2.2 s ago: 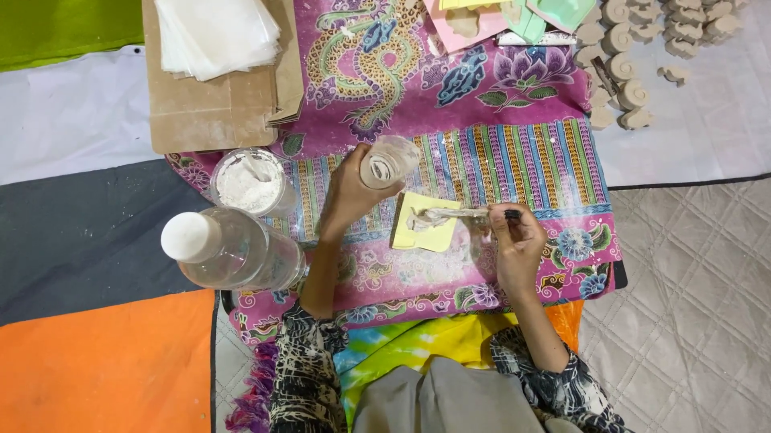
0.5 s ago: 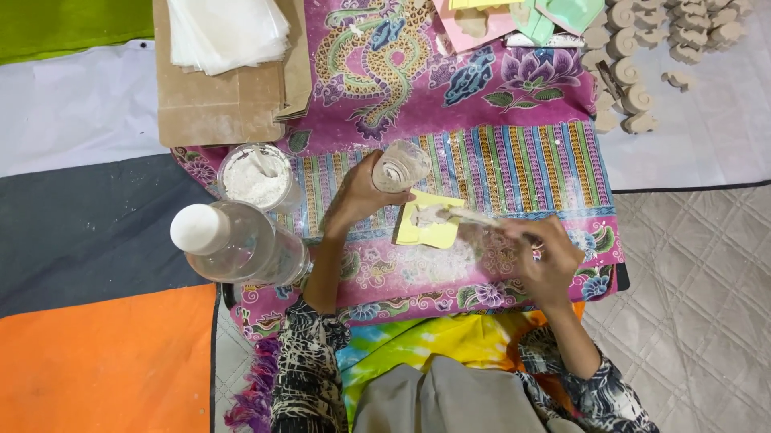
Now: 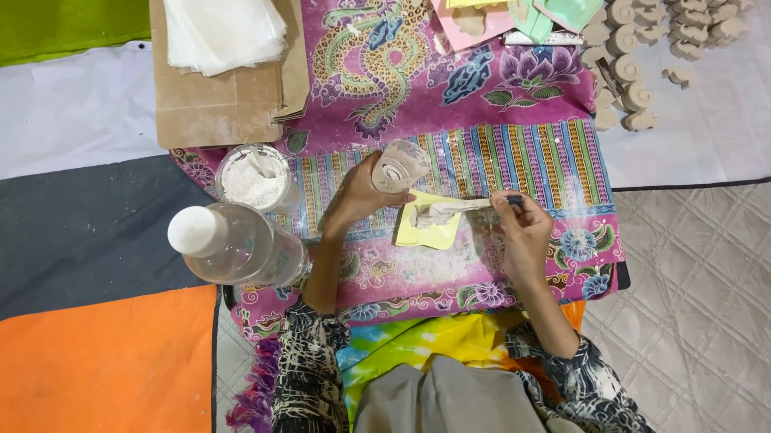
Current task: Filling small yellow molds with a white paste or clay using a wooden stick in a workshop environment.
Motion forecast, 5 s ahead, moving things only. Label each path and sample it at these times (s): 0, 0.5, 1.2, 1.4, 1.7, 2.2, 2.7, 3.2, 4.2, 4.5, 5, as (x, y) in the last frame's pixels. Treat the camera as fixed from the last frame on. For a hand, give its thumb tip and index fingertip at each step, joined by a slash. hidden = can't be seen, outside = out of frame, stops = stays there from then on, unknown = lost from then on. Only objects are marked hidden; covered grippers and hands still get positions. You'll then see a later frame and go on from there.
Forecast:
clear plastic cup of paste: (401, 167) (400, 168) (406, 187) (405, 190) (402, 194) (404, 195) (404, 196) (402, 197) (400, 199) (404, 203) (406, 204)
paste-covered stick with black end: (472, 204) (463, 199) (478, 210) (443, 200) (434, 202) (447, 199) (446, 213) (443, 214) (442, 225) (448, 228) (456, 218)
left hand: (410, 200)/(395, 172) (409, 201)/(395, 171) (417, 186)/(403, 158) (416, 184)/(401, 159) (413, 180)/(397, 162) (413, 180)/(396, 165) (409, 180)/(391, 164) (407, 178)/(390, 164) (403, 182)/(382, 169) (404, 182)/(386, 171) (410, 187)/(393, 172)
right hand: (494, 195)/(493, 190) (480, 190)/(480, 178) (501, 204)/(507, 203) (459, 205)/(460, 206) (442, 205)/(444, 206) (470, 205)/(470, 204) (463, 213)/(462, 208) (458, 216)/(456, 213) (457, 226)/(457, 223) (466, 225)/(462, 221) (479, 215)/(477, 211)

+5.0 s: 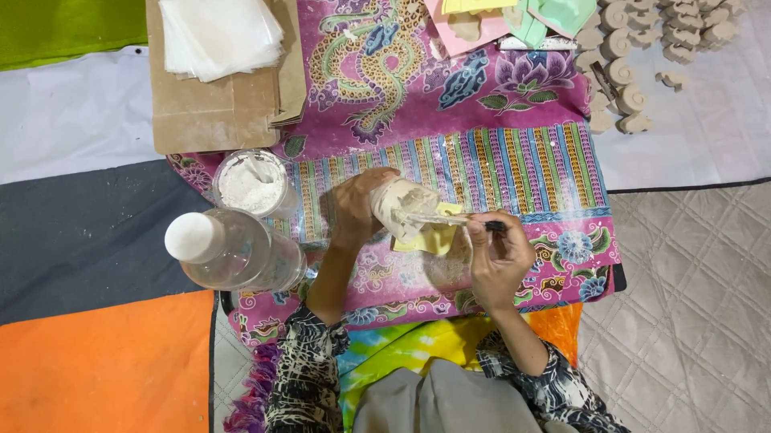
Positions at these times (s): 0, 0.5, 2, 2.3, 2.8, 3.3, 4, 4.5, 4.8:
clear plastic cup of paste: (404, 207) (402, 201) (399, 171) stops
paste-covered stick with black end: (453, 221) (448, 225) (445, 238) (444, 242) (457, 228) (449, 202) (451, 196) (446, 195) (434, 199)
right hand: (475, 218)/(474, 214) (469, 221)/(465, 216) (457, 249)/(462, 246) (456, 257)/(457, 256) (478, 233)/(479, 227) (465, 191)/(463, 184) (464, 183)/(467, 177) (456, 188)/(457, 179) (433, 197)/(434, 186)

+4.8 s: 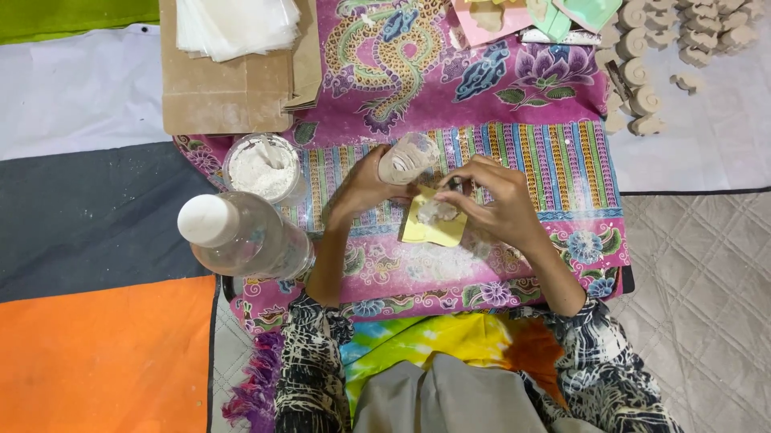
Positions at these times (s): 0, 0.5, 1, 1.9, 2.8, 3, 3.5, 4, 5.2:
clear plastic cup of paste: (408, 159) (407, 157) (404, 156) (405, 151) (407, 159) (400, 163) (408, 180) (407, 186) (412, 187)
paste-covered stick with black end: (446, 195) (430, 194) (422, 195) (393, 186) (471, 189) (494, 190) (423, 191) (404, 201) (425, 191)
left hand: (413, 192)/(398, 154) (414, 187)/(399, 153) (419, 192)/(400, 156) (401, 191)/(401, 155) (417, 192)/(398, 157) (406, 174)/(390, 141) (425, 181)/(403, 148) (425, 190)/(408, 154) (421, 185)/(411, 155)
right hand: (445, 193)/(446, 182) (428, 190)/(427, 176) (414, 193)/(412, 185) (392, 191)/(392, 188) (502, 170)/(490, 169) (523, 174)/(517, 170) (450, 203)/(442, 201) (424, 216)/(419, 212) (447, 199)/(439, 199)

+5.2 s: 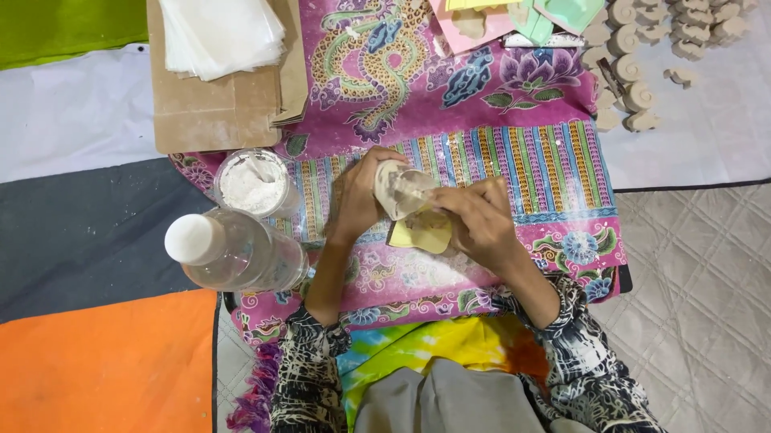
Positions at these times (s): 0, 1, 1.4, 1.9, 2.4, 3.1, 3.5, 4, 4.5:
clear plastic cup of paste: (404, 190) (395, 171) (382, 153) (372, 153) stops
paste-covered stick with black end: (417, 194) (438, 179) (465, 174) (477, 182) (472, 191) (456, 202) (470, 206) (478, 208) (469, 217)
left hand: (413, 187)/(402, 158) (399, 170)/(376, 148) (395, 177)/(363, 137) (373, 190)/(358, 173) (395, 228)/(394, 209) (405, 240)/(400, 222) (402, 245)/(404, 249) (410, 214)/(409, 221) (409, 234)/(412, 240)
right hand: (439, 201)/(431, 201) (465, 169)/(457, 161) (495, 165)/(487, 156) (506, 170)/(498, 163) (502, 178)/(497, 171) (480, 184)/(477, 180) (498, 194)/(495, 188) (512, 196)/(507, 189) (501, 210)/(498, 204)

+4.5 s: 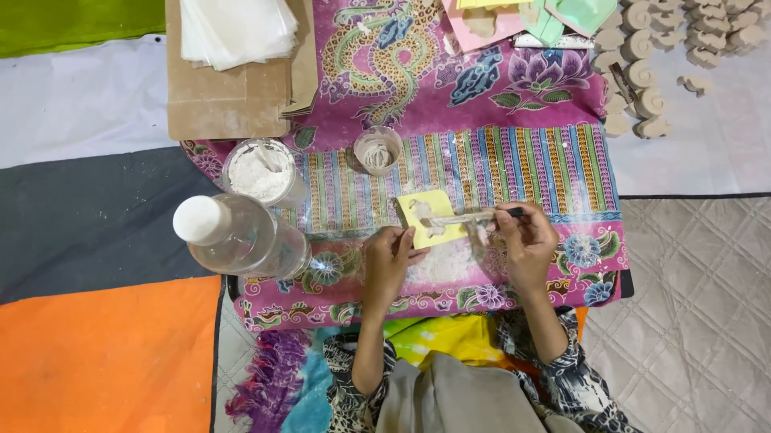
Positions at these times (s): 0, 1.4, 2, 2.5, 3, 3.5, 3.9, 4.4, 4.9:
paste-covered stick with black end: (472, 218) (453, 241) (453, 240) (452, 245) (454, 254) (455, 260) (469, 261) (501, 235) (507, 226)
small yellow square mold: (431, 219) (429, 221) (430, 221) (427, 220) (429, 222) (429, 224) (430, 223) (443, 231) (454, 239)
left hand: (411, 233)/(414, 238) (404, 238)/(406, 244) (408, 238)/(411, 247) (405, 239)/(407, 247) (403, 238)/(405, 246) (402, 239)/(407, 244) (410, 239)/(412, 246) (417, 242)/(420, 248) (427, 246)/(429, 253)
right hand: (504, 211)/(502, 206) (469, 275)/(469, 279) (475, 276)/(472, 278) (480, 282)/(468, 283) (491, 298)/(474, 296) (499, 300)/(479, 298) (506, 287)/(500, 292) (535, 228)/(535, 226) (543, 220)/(544, 220)

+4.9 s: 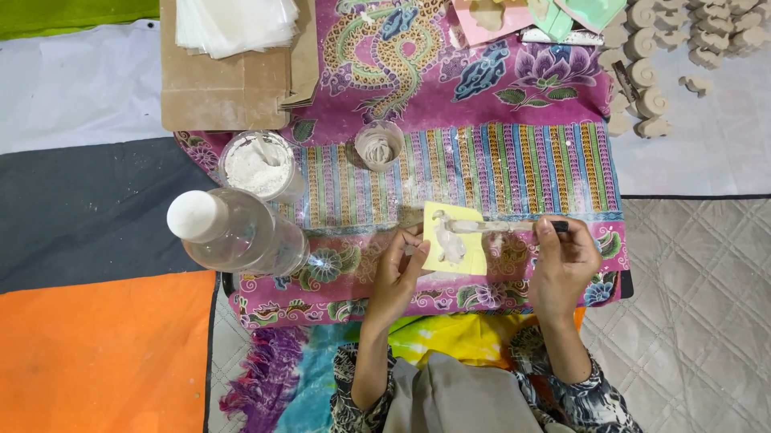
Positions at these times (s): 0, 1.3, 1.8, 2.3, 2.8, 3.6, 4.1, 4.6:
clear plastic cup of paste: (378, 144) (378, 144) (378, 144) (354, 142) stops
paste-covered stick with black end: (506, 226) (462, 140) (380, 136) (357, 131) stops
small yellow square mold: (453, 238) (436, 244) (436, 240) (433, 241) (423, 233) (423, 189) stops
left hand: (425, 244)/(428, 252) (413, 232)/(420, 244) (413, 229)/(417, 228) (407, 229)/(416, 227) (403, 243)/(402, 249) (394, 185)/(397, 191) (395, 189)/(392, 199) (398, 191)/(394, 200)
right hand: (543, 220)/(544, 220) (483, 126)/(486, 121) (378, 125)/(387, 116) (357, 115)/(367, 107) (434, 185)/(440, 187) (456, 188)/(448, 178) (457, 181)/(450, 161) (456, 181)/(454, 160)

